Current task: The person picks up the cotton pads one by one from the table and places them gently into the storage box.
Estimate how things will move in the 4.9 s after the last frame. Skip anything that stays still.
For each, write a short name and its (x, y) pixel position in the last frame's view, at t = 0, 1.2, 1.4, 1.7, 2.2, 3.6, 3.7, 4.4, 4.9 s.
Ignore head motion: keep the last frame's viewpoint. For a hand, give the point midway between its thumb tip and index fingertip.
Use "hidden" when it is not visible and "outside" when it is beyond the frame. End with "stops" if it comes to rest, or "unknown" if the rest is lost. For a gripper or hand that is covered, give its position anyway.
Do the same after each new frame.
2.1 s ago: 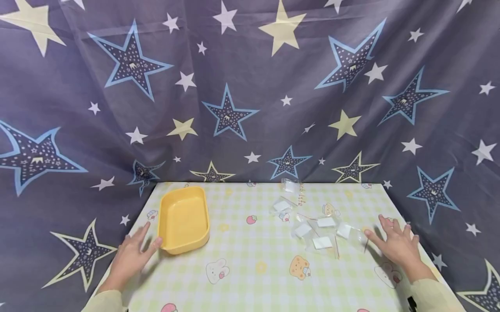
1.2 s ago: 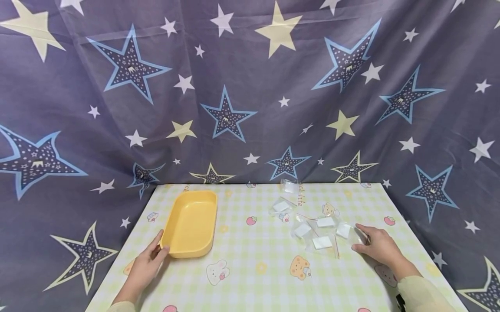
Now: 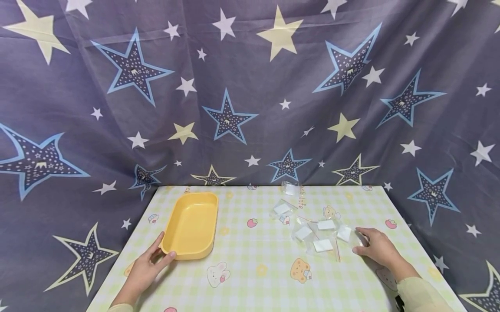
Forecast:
cotton pad in clear bag: (345, 233) (343, 233) (343, 234) (342, 235) (343, 236) (343, 236) (343, 236) (344, 230) (342, 222)
right hand: (346, 237) (346, 237) (346, 237) (346, 238) (346, 237) (346, 237) (346, 237) (348, 224) (346, 216)

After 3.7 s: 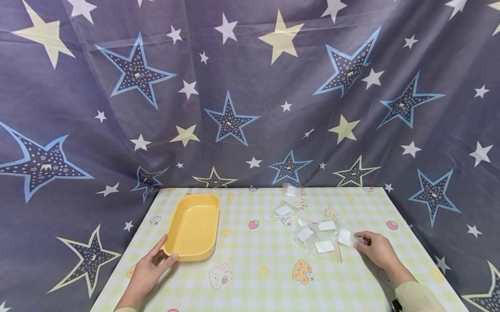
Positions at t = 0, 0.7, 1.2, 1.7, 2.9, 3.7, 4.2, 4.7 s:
cotton pad in clear bag: (345, 237) (345, 231) (343, 223) (333, 218) (314, 212) (301, 212) (286, 214) (271, 217)
right hand: (348, 238) (349, 225) (348, 217) (337, 212) (317, 204) (305, 203) (289, 204) (274, 207)

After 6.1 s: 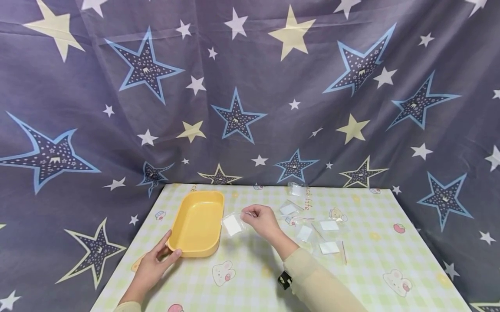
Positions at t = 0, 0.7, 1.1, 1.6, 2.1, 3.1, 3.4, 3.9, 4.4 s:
cotton pad in clear bag: (233, 225) (229, 226) (225, 229) (214, 225) (211, 238) (198, 239) (192, 238) (198, 239) (198, 239)
right hand: (235, 213) (230, 213) (223, 216) (215, 211) (211, 219) (204, 221) (201, 225) (199, 230) (202, 232)

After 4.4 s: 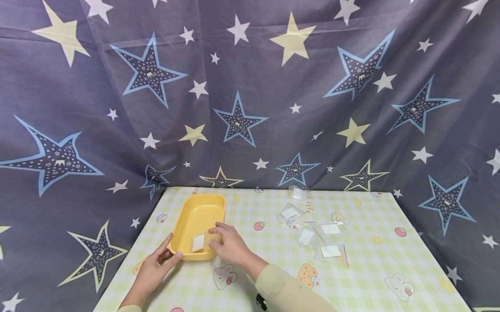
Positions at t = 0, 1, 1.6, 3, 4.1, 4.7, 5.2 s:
right hand: (204, 235) (245, 229) (293, 226) (333, 244) (330, 249) (333, 248) (335, 246)

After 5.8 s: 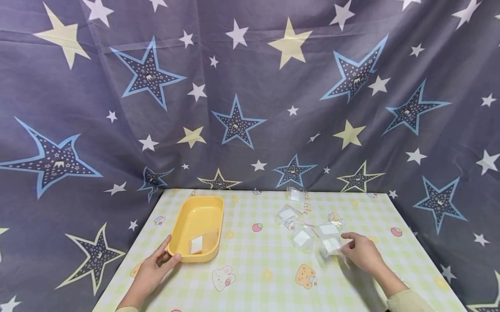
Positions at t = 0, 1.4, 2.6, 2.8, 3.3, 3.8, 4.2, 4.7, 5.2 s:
cotton pad in clear bag: (331, 244) (261, 228) (198, 233) stops
right hand: (335, 240) (266, 222) (211, 217) (212, 218) (233, 218) (286, 213) (329, 211) (336, 224) (329, 223)

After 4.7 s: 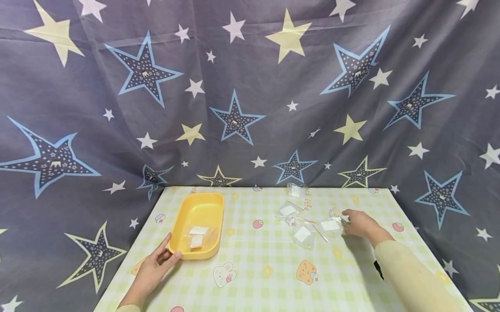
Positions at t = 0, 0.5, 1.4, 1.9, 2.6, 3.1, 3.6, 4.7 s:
cotton pad in clear bag: (330, 225) (328, 225) (329, 225) (329, 226) (329, 226) (329, 226) (330, 226) (285, 211)
right hand: (337, 221) (330, 219) (331, 223) (330, 223) (331, 223) (332, 224) (333, 228) (288, 213)

